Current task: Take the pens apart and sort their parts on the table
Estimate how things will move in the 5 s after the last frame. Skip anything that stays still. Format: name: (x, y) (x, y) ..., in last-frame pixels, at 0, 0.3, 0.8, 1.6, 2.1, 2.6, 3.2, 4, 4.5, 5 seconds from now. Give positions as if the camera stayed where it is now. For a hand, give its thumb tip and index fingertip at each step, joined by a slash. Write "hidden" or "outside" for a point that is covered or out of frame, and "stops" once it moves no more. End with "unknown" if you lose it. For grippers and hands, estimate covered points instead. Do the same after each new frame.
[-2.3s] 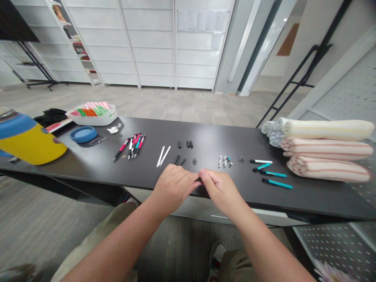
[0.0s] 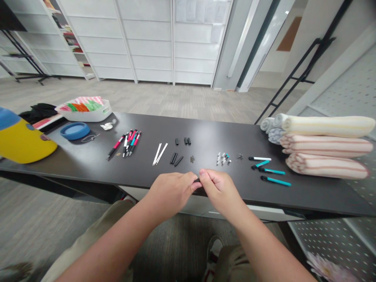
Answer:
black pen grip tube: (197, 180) (197, 181) (196, 182) (195, 185) (225, 163) (207, 163) (182, 163) (178, 160) stops
short black pen sleeve: hidden hidden hidden (187, 187) (155, 158) (164, 160) (168, 160) (169, 159) (172, 163) (184, 138)
left hand: (199, 185)/(189, 187) (197, 186)/(187, 191) (193, 187)/(186, 193) (185, 190)/(179, 201) (152, 163)/(154, 171) (161, 164)/(163, 172) (166, 164)/(169, 166) (169, 162)/(170, 166) (173, 167)/(174, 164) (170, 169)/(170, 170)
right hand: (200, 172)/(204, 190) (200, 172)/(209, 189) (201, 173)/(212, 189) (202, 175)/(211, 194) (234, 159)/(236, 176) (211, 165)/(212, 173) (184, 169)/(184, 171) (180, 167)/(179, 167) (179, 160)/(180, 158) (184, 138)/(183, 136)

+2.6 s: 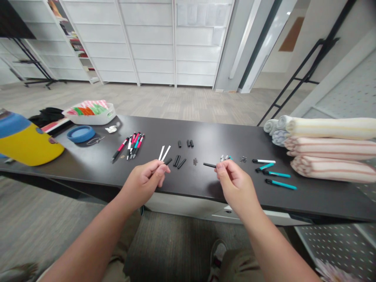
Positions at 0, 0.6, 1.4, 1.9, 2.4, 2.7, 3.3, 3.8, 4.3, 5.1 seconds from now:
black pen grip tube: (210, 165) (186, 165) (182, 162) stops
short black pen sleeve: (168, 162) (172, 162) (173, 162) (175, 165) (187, 140) (185, 140) (184, 143) stops
left hand: (165, 167)/(167, 174) (170, 166)/(172, 169) (172, 165)/(174, 168) (176, 169)/(177, 166) (173, 171)/(174, 172) (173, 172)/(174, 173) (173, 171)/(174, 173) (172, 171)/(174, 173) (171, 169)/(177, 165) (158, 160)/(162, 158)
right hand: (215, 167)/(216, 176) (188, 171)/(188, 173) (183, 169)/(183, 170) (183, 163)/(184, 160) (187, 141)/(186, 139) (187, 137)/(185, 137) (186, 139)/(184, 140) (183, 150)/(182, 145) (182, 172)/(176, 156) (180, 161)/(178, 154)

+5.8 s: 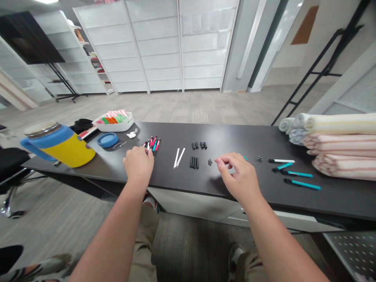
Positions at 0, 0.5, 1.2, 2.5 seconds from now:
pink pen with black grip: (150, 143) (201, 160) (196, 163) (204, 175)
left hand: (149, 151)/(147, 154) (180, 163)/(180, 162) (191, 160)/(192, 159) (203, 180)/(198, 177)
right hand: (219, 161)/(218, 166) (223, 160)/(219, 167) (220, 159)/(221, 179) (209, 172)/(214, 185)

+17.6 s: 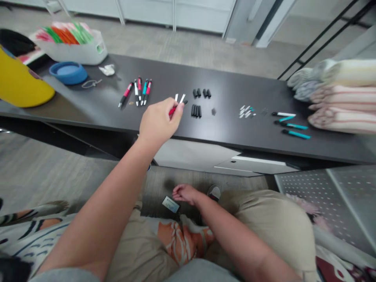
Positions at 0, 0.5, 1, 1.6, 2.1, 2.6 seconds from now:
pink pen with black grip: (175, 110) (162, 106) (172, 92) (170, 96) stops
small silver pen part: (175, 196) (204, 166) (250, 118) (292, 107) (265, 115) (265, 117)
left hand: (182, 106)/(178, 112) (170, 103)/(168, 110) (179, 86)/(177, 95) (176, 92)/(177, 100) stops
right hand: (173, 185)/(172, 187) (231, 156)/(217, 154) (260, 122)/(251, 120) (292, 111)/(288, 111) (270, 115)/(269, 115) (269, 121)/(267, 120)

